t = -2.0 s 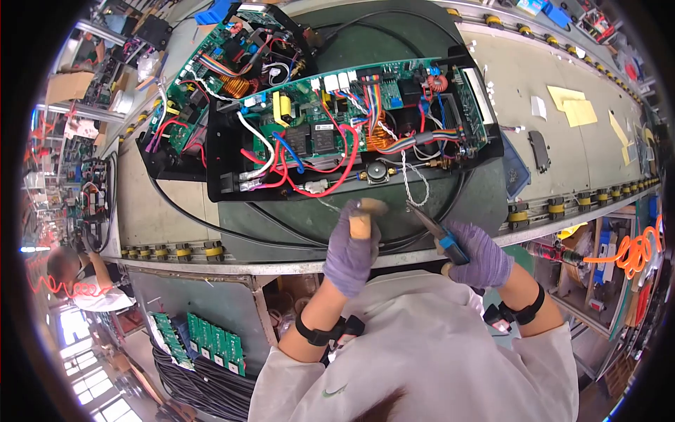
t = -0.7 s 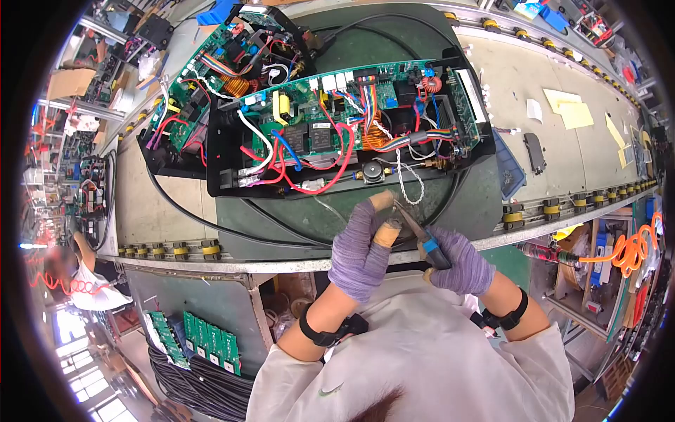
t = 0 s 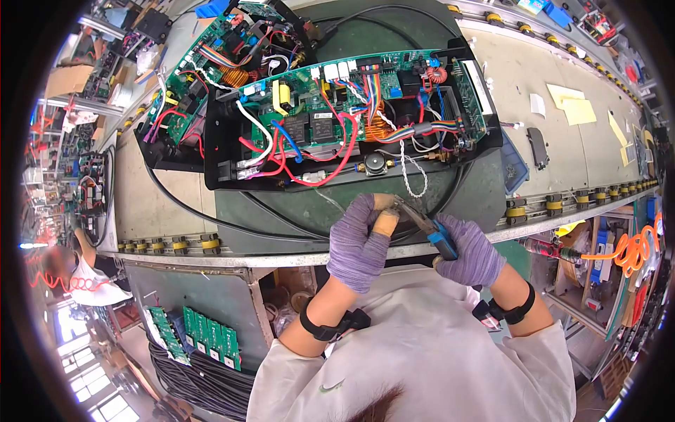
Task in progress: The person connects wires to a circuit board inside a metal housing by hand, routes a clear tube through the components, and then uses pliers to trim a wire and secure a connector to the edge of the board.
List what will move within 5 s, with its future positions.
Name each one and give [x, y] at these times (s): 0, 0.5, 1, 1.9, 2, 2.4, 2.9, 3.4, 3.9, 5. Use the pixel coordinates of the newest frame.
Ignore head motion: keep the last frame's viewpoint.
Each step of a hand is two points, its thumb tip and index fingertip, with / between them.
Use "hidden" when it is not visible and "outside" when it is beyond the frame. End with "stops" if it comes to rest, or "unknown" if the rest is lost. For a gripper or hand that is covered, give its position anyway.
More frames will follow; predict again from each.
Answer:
right hand: [433, 264]/[434, 219] [426, 262]/[429, 222] [430, 257]/[431, 221] [429, 259]/[432, 218] [431, 258]/[437, 216] [430, 260]/[431, 226] [431, 273]/[421, 239] [433, 271]/[424, 229] [438, 276]/[427, 244] [435, 258]/[433, 224]

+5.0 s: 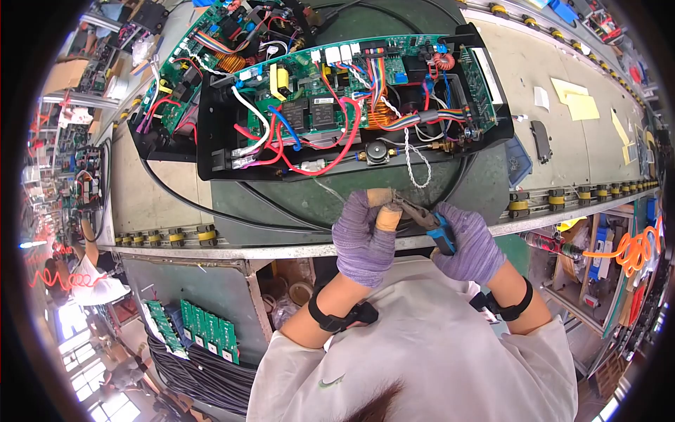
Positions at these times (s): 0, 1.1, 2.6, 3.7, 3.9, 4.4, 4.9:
left hand: [398, 208]/[386, 194] [401, 209]/[382, 193] [408, 204]/[396, 188] [404, 202]/[399, 183] [407, 203]/[400, 181] [408, 201]/[397, 180] [407, 199]/[394, 179]
right hand: [437, 251]/[436, 215] [434, 266]/[427, 224] [449, 247]/[443, 208] [438, 246]/[442, 205] [436, 248]/[440, 212] [434, 253]/[437, 215] [437, 256]/[439, 215]

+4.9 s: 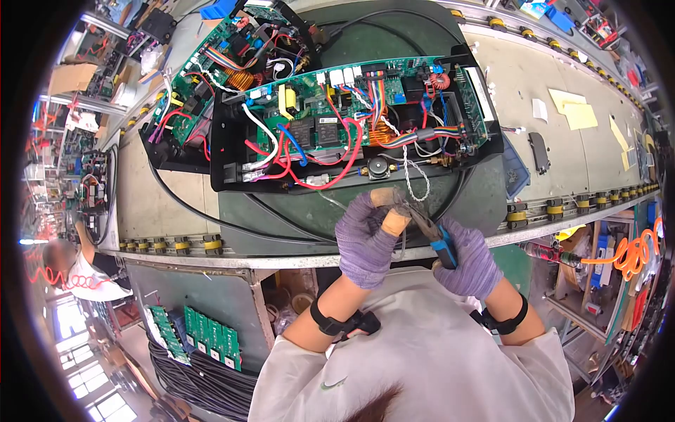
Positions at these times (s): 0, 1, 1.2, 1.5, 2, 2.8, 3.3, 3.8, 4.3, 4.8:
blue-handled needle-nose pliers: [436, 236] [541, 174] [536, 186] [536, 191] [542, 178] [550, 132] [537, 122] [534, 123] stops
clear plastic tube: [339, 205] [335, 202] [344, 203] [355, 209] [356, 209] [353, 201] [364, 196] [367, 193] [375, 188] [375, 192]
left hand: [405, 212]/[394, 193] [454, 205]/[456, 184] [454, 210]/[455, 190] [467, 222]/[468, 203] [460, 225]/[465, 208] [453, 157]/[451, 141] [459, 148]/[457, 131] [461, 149]/[457, 134] [462, 139]/[462, 127] [462, 139]/[463, 126]
right hand: [435, 266]/[437, 227] [494, 213]/[513, 159] [482, 214]/[509, 162] [479, 215]/[507, 170] [488, 212]/[508, 173] [502, 160]/[518, 118] [481, 162]/[507, 120] [475, 160]/[504, 121] [478, 156]/[502, 125] [477, 155]/[497, 126]

